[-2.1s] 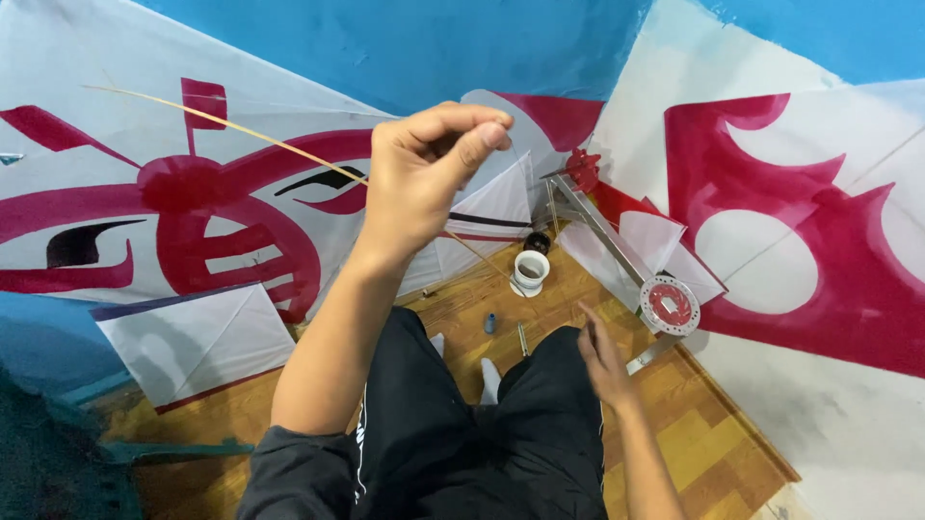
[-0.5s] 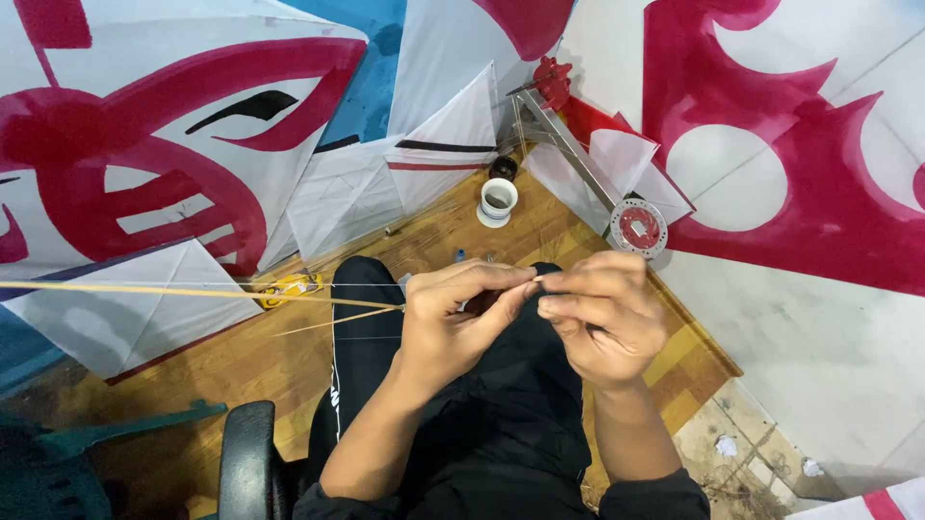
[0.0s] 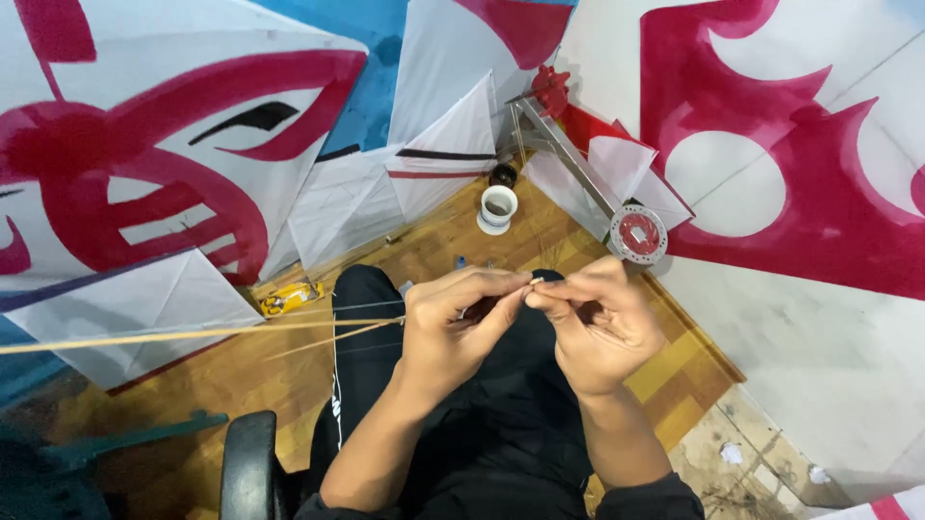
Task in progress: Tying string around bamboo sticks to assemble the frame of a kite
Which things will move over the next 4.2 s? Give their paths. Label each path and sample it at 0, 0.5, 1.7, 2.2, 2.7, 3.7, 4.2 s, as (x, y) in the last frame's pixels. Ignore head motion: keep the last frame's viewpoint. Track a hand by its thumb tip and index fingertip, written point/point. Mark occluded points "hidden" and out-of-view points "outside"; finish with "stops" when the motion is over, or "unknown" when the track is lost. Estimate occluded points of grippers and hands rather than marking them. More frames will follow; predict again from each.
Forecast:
bamboo kite frame: (390, 321) (389, 324) (382, 316) (379, 313) (375, 312) (358, 311) (352, 300)
thin white string: (361, 305) (368, 314) (367, 304) (369, 310) (368, 306) (514, 274) (519, 296)
left hand: (521, 287)/(531, 279) (520, 283)/(530, 275) (516, 282)/(522, 274) (516, 281)/(520, 267) (516, 277)/(526, 265) (499, 264)/(507, 253) (496, 267)/(498, 248)
right hand: (530, 289)/(559, 280) (531, 281)/(564, 283) (538, 277)/(542, 279) (530, 278)/(534, 279) (522, 276)/(533, 268) (539, 290)/(519, 293) (541, 337)/(523, 333)

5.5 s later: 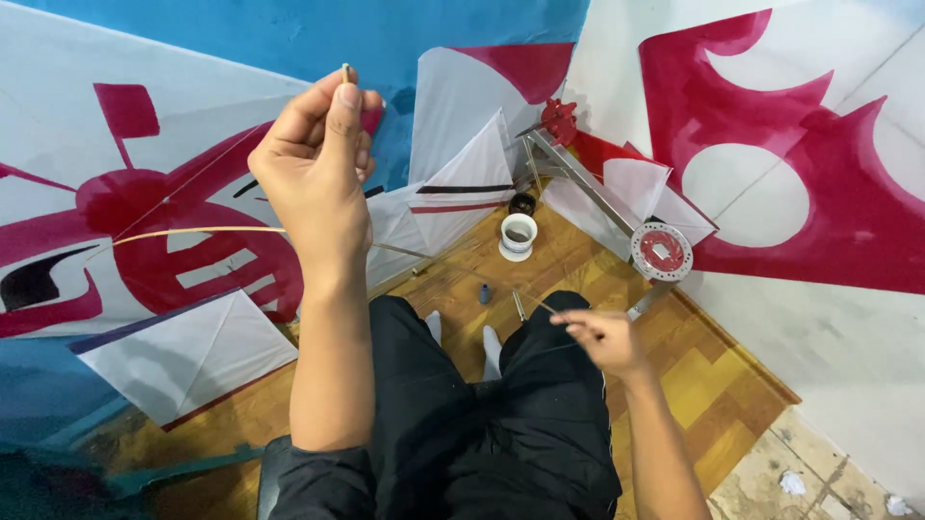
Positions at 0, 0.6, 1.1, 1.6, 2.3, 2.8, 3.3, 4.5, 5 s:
bamboo kite frame: (379, 244) (411, 118) (392, 141) (391, 113) (476, 36) (432, 58) (413, 81) (411, 289) (413, 316)
thin white string: (538, 300) (568, 317) (612, 182) (624, 163) (692, 154) (668, 159) (645, 166) (496, 219) (473, 242)
left hand: (349, 91)/(351, 75) (396, 207)/(362, 190) (417, 259)/(437, 252) (420, 248)/(441, 239) (458, 283)/(471, 270) (438, 284)/(452, 276) (423, 288)/(435, 278) (439, 269)/(446, 286) (440, 305)/(446, 320)
right hand: (566, 328)/(558, 320) (610, 283)/(604, 306) (636, 201)/(630, 210) (666, 183)/(658, 187) (717, 146)/(699, 154) (696, 151)/(676, 161) (683, 169)/(662, 178) (548, 213)/(530, 216) (540, 230)/(515, 252)

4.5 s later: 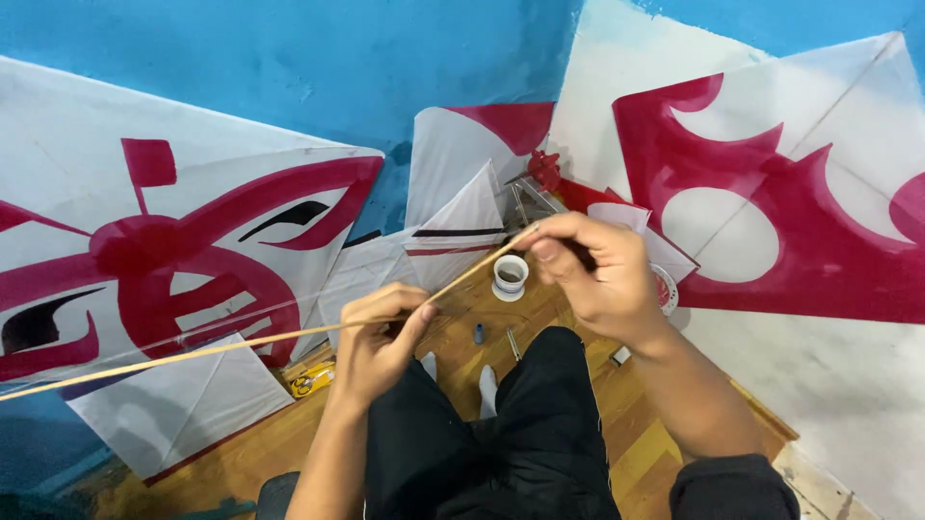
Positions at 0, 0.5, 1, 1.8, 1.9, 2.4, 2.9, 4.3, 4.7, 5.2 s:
bamboo kite frame: (409, 315) (410, 344) (406, 342) (372, 346) (361, 347) (312, 335) (266, 336) (210, 336) (260, 277) (240, 331)
thin white string: (484, 248) (465, 267) (495, 262) (483, 268) (477, 270) (431, 246) (348, 246) (338, 291) (360, 236) (330, 274)
left hand: (433, 297)/(440, 313) (435, 332)/(440, 347) (419, 330)/(428, 348) (378, 334)/(388, 347) (368, 335)/(381, 348) (311, 326)/(328, 326) (254, 327)/(272, 331) (151, 344)/(186, 331) (297, 315)/(302, 337) (508, 281)/(511, 266)
right hand: (529, 241)/(514, 246) (523, 255)/(502, 275) (545, 256)/(522, 276) (592, 277)/(575, 299) (596, 278)/(581, 298) (633, 268)/(612, 268) (603, 277)/(588, 281) (550, 315)/(542, 296) (554, 269)/(548, 271) (535, 285)/(528, 285)

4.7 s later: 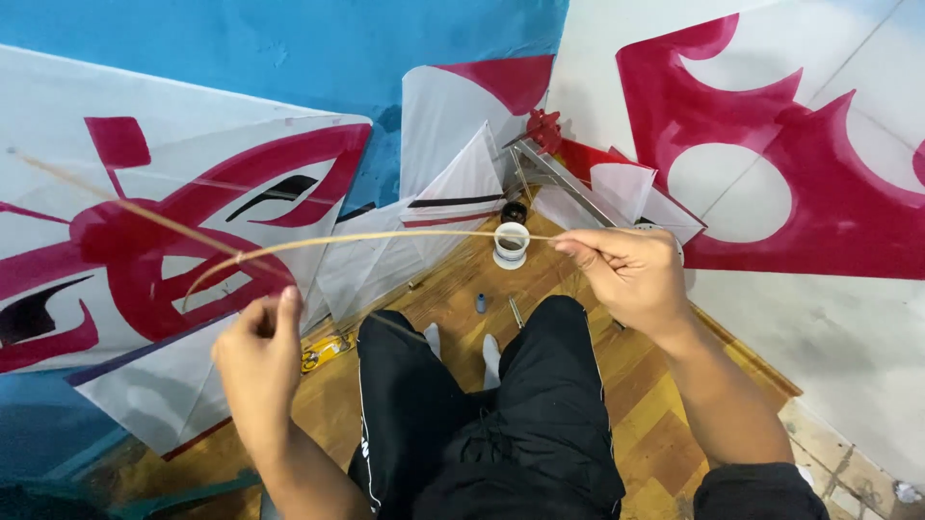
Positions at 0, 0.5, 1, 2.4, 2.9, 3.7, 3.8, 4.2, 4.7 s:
bamboo kite frame: (240, 257) (220, 317) (244, 303) (199, 344) (210, 332) (250, 375) (259, 370) (264, 374) (267, 375)
thin white string: (347, 208) (315, 252) (525, 265) (552, 249) stops
left hand: (290, 292)/(297, 314) (510, 255)/(513, 239) (501, 271)/(498, 268) (476, 250)/(483, 245) (474, 266)/(486, 253) (474, 273)/(489, 266) (473, 272)/(488, 266) (471, 271)/(492, 262) (470, 276)/(499, 263)
right hand: (562, 239)/(555, 242) (541, 257)/(532, 258) (549, 261)/(533, 264) (586, 255)/(579, 251) (585, 247)/(578, 246) stops

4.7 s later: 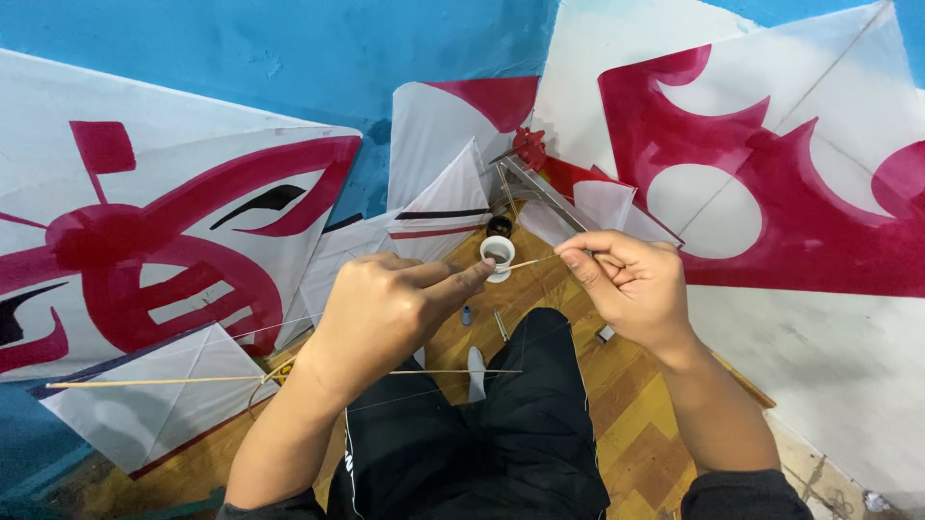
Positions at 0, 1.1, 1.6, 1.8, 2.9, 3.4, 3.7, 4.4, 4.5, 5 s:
bamboo kite frame: (263, 378) (259, 374) (246, 371) (247, 370) (239, 362) (231, 355) (218, 370) (211, 381) (215, 376) (219, 387)
thin white string: (546, 257) (542, 262) (534, 273) (542, 267) (535, 284) (537, 294) (530, 290) (539, 298) (537, 298) (520, 288)
left hand: (463, 282)/(491, 269) (463, 291)/(502, 275) (454, 279)/(492, 267) (457, 288)/(495, 281) (465, 294)/(498, 281) (480, 313)/(513, 307) (477, 306)/(502, 303) (473, 311)/(499, 309) (474, 320)/(502, 317) (463, 290)/(488, 285)
right hand: (568, 251)/(564, 251) (563, 255)/(558, 255) (560, 272)/(551, 270) (568, 257)/(558, 259) (555, 289)/(550, 288) (544, 275)/(534, 279) (541, 276)/(526, 283) (559, 287)/(542, 296) (554, 281)/(539, 290) (530, 293)/(521, 310)

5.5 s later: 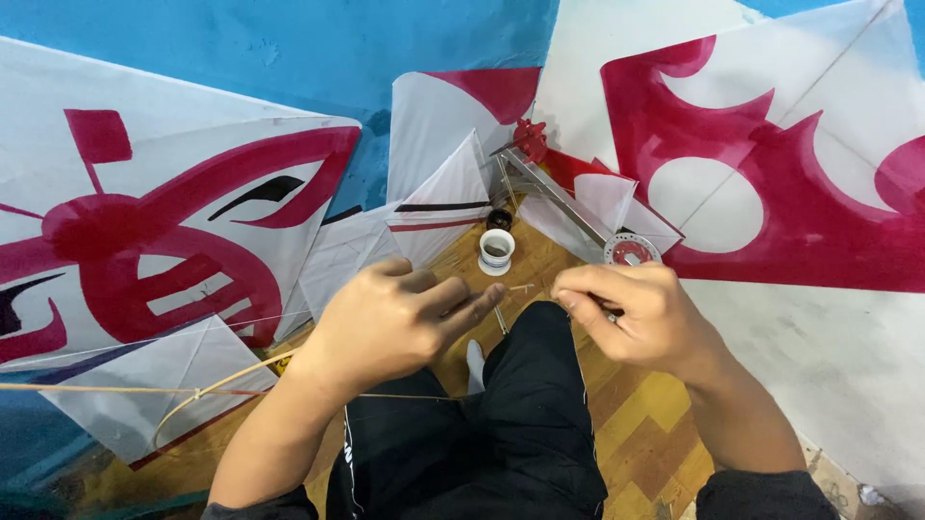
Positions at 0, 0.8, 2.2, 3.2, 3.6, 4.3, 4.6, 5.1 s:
bamboo kite frame: (197, 393) (201, 398) (195, 378) (208, 393) (212, 370) (247, 393) (256, 400) (263, 404)
thin white string: (541, 292) (518, 291) (530, 302) (526, 298) (531, 310) (525, 293) (513, 300) (516, 296)
left hand: (472, 304)/(489, 298) (462, 289)/(475, 289) (475, 314)/(484, 316) (468, 300)/(489, 297) (475, 323)/(492, 323) (467, 296)/(489, 287) (457, 302)/(478, 291) (471, 317)/(489, 299)
right hand: (568, 287)/(548, 294) (529, 304)/(513, 315) (549, 301)/(528, 313) (544, 304)/(522, 320) (548, 286)/(526, 294) (529, 307)/(531, 306) (510, 322)/(505, 312) (510, 298)/(547, 305)

